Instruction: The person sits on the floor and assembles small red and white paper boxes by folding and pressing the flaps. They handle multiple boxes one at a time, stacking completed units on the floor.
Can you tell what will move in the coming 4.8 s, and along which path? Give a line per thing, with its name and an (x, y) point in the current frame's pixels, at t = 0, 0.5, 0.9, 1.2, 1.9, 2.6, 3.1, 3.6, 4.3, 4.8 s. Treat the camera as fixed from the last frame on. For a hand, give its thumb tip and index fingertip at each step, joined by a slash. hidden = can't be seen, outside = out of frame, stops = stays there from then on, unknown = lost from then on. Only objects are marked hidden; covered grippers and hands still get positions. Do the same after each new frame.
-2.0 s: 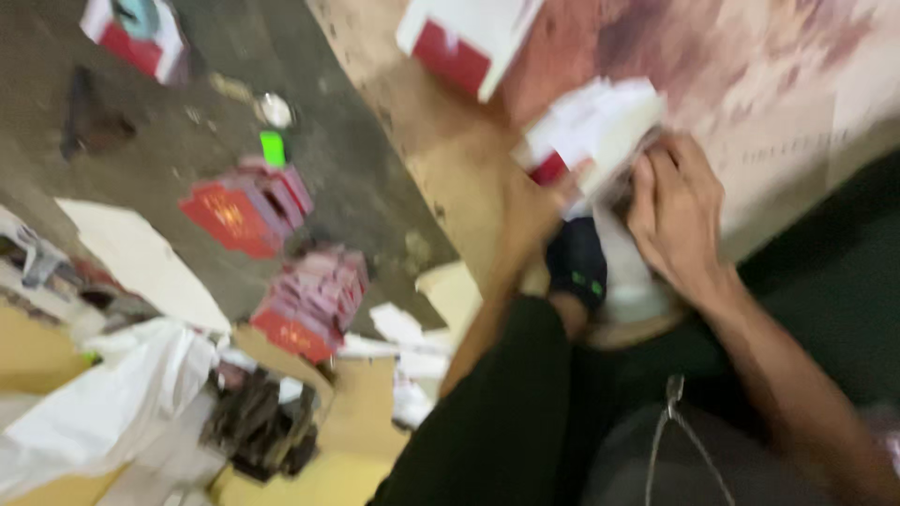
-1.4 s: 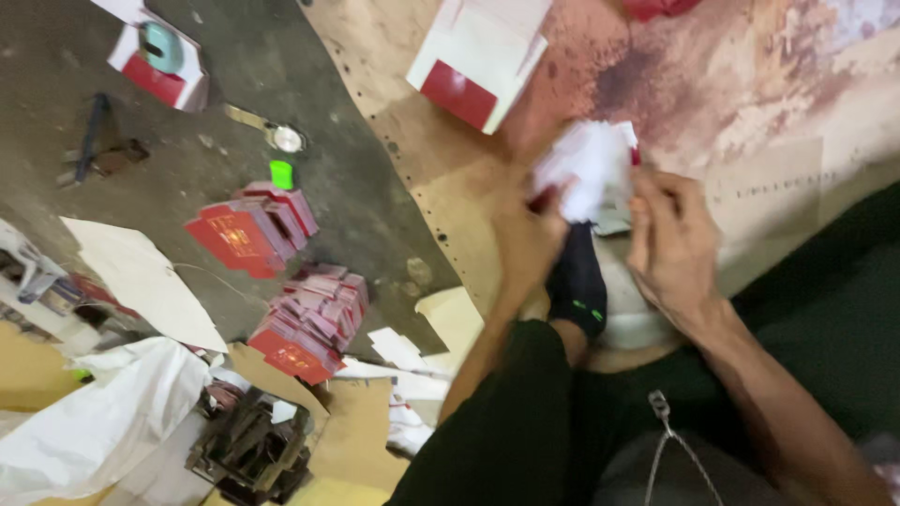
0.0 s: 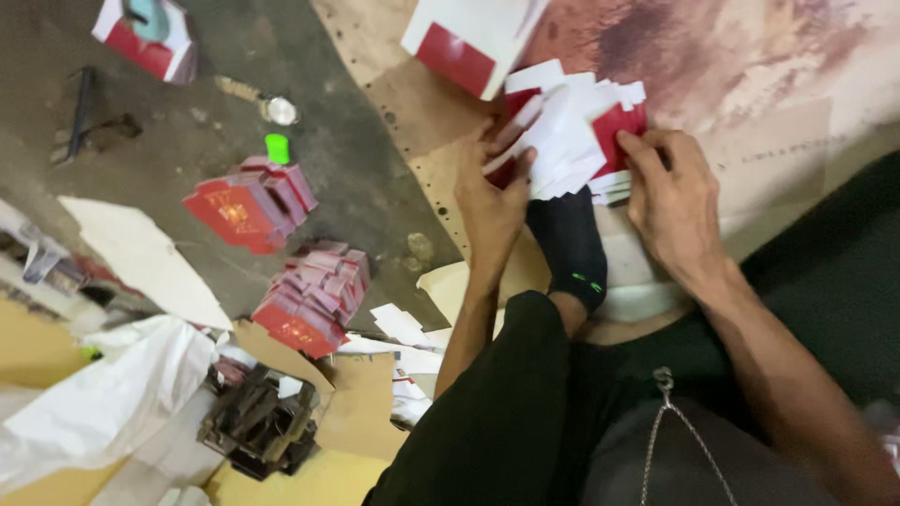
small bunch of red and white box blanks: (551, 141) (561, 155) (535, 117) (561, 150) (584, 155) (570, 146) (581, 165) (537, 113) (551, 160) (576, 140)
left hand: (525, 160)/(503, 154) (548, 172)/(531, 163) (536, 143)/(531, 142) (554, 162)/(533, 155) (567, 150)/(543, 158) (547, 158)/(525, 162) (559, 172)/(539, 180) (530, 155)/(530, 154) (564, 151)/(553, 133) (574, 154)/(573, 120)
right hand: (638, 179)/(626, 145) (609, 181)/(621, 143) (608, 193)/(622, 162) (613, 197)/(620, 163) (615, 166)/(616, 147) (635, 166)/(644, 148) (599, 183)/(610, 144) (602, 192)/(612, 161) (608, 168)/(614, 157) (612, 150)/(601, 121)

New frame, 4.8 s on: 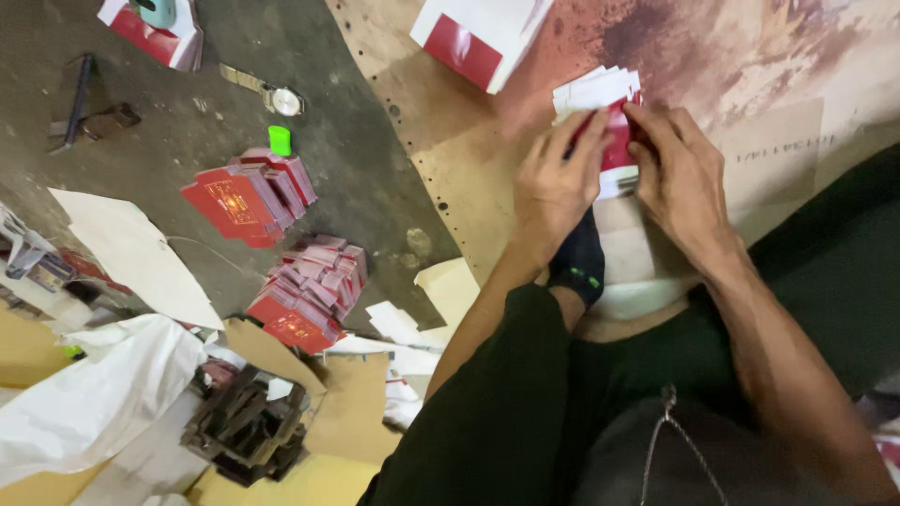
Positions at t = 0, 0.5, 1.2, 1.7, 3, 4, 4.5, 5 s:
thick stack of flat white and red box blanks: (478, 34) (478, 34) (541, 90) (585, 135) (602, 159) (596, 167) (587, 148) (577, 132)
left hand: (598, 152)/(602, 117) (599, 175)/(592, 120) (524, 110)/(518, 91) (561, 175)/(552, 146) (560, 171)/(555, 140) (574, 163)/(563, 142) (563, 170)/(554, 138) (563, 168)/(565, 163)
right hand: (637, 150)/(629, 120) (649, 55)/(650, 48) (580, 99)/(595, 72) (631, 148)/(644, 135) (652, 152)/(644, 137) (647, 161)/(662, 125) (638, 157)/(659, 122) (639, 173)/(648, 148)

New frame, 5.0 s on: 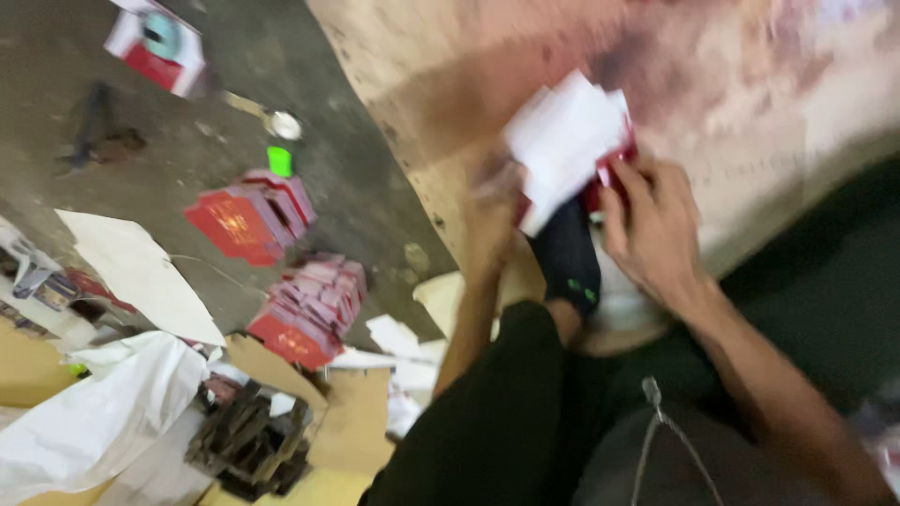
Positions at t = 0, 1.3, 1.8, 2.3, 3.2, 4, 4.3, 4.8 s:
thick stack of flat white and red box blanks: (562, 149) (580, 159) (557, 145) (553, 138) (484, 127) (533, 166) (540, 167) (573, 186)
left hand: (550, 185)/(553, 179) (548, 194)/(527, 168) (524, 170)/(513, 137) (515, 185)/(500, 148) (498, 154)/(507, 145) (517, 187)/(488, 155) (518, 187)/(491, 161) (536, 193)/(525, 182)
right hand: (620, 187)/(627, 163) (611, 202)/(621, 175) (593, 241)/(619, 191) (629, 172)/(619, 153) (595, 241)/(602, 202) (614, 205)/(593, 160) (613, 180)/(645, 153) (600, 194)/(604, 162)

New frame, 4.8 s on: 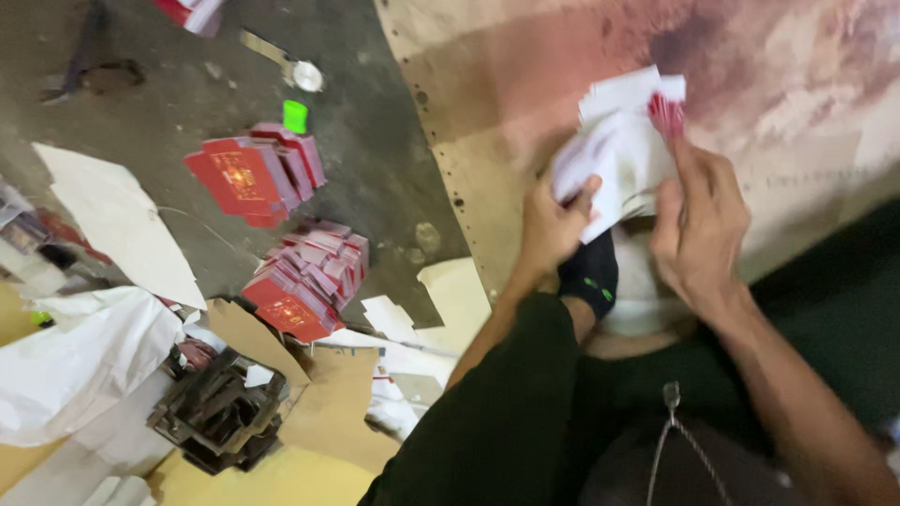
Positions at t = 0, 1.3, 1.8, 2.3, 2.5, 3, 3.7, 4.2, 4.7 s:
thick stack of flat white and red box blanks: (605, 171) (599, 177) (579, 155) (610, 177) (579, 119) (583, 135) (583, 140) (584, 146) (587, 134)
left hand: (566, 175)/(553, 162) (573, 177)/(549, 149) (547, 168)/(530, 135) (566, 165)/(536, 144) (573, 173)/(547, 152) (573, 175)/(557, 153) (583, 193)/(553, 160) (574, 168)/(558, 143) (580, 145)/(559, 118)
right hand: (646, 181)/(653, 147) (648, 185)/(658, 152) (632, 251)/(648, 207) (633, 191)/(648, 148) (648, 191)/(654, 156) (652, 201)/(655, 173) (652, 201)/(657, 179) (647, 199)/(650, 170) (657, 175)/(659, 146)

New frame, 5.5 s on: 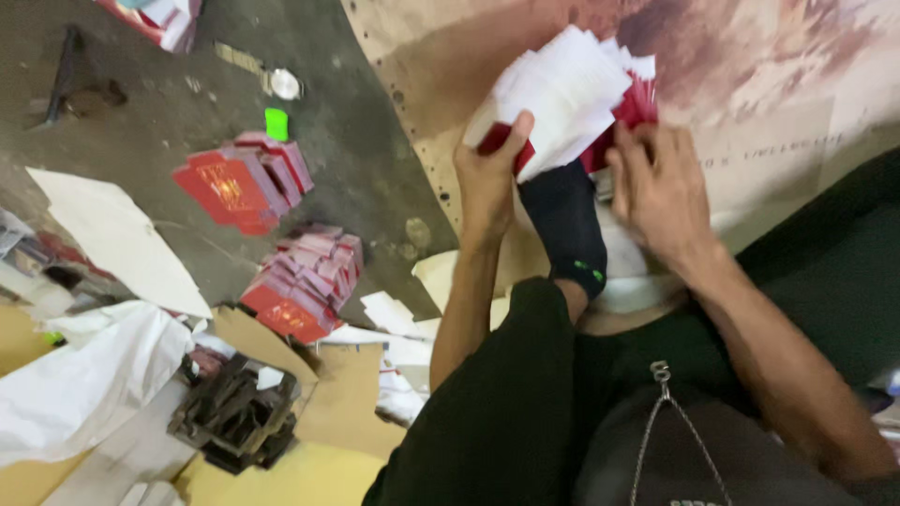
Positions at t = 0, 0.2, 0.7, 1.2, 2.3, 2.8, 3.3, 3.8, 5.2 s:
thick stack of flat white and red box blanks: (551, 104) (557, 141) (577, 162) (578, 162) (558, 170) (579, 161) (570, 159) (563, 160) hidden
left hand: (547, 145)/(536, 128) (553, 140)/(532, 126) (563, 146)/(530, 137) (570, 149)/(533, 125) (558, 149)/(558, 145) (574, 160)/(532, 138) (557, 155)/(542, 149) (569, 150)/(553, 143) (604, 180)/(530, 83)
right hand: (625, 187)/(628, 156) (622, 169)/(626, 135) (626, 170)/(628, 140) (626, 165)/(629, 144) (631, 154)/(631, 148) (621, 153)/(631, 153) (628, 166)/(636, 148) (621, 157)/(626, 149) (672, 63)/(647, 63)

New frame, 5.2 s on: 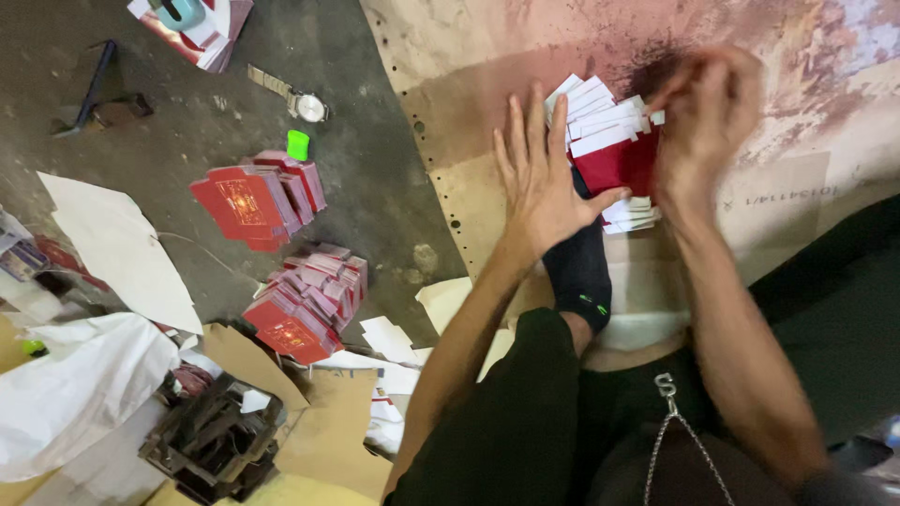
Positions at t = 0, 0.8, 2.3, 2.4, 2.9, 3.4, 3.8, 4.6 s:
pile of folded red boxes with white flaps: (610, 157) (636, 187) (684, 149) (714, 158) (703, 128) (659, 172) (676, 153) (657, 164)
left hand: (622, 184)/(558, 81) (595, 127)/(585, 81) (664, 181)/(640, 82) (663, 195)/(653, 94) (645, 174)/(664, 96) (642, 166)/(640, 132) (625, 187)/(633, 122) (645, 172)/(614, 111)
right hand: (700, 71)/(673, 70) (633, 175)/(671, 103) (809, 186)/(761, 52) (813, 195)/(760, 71) (604, 237)/(640, 126) (662, 139)/(668, 101) (579, 236)/(628, 144) (663, 214)/(741, 119)

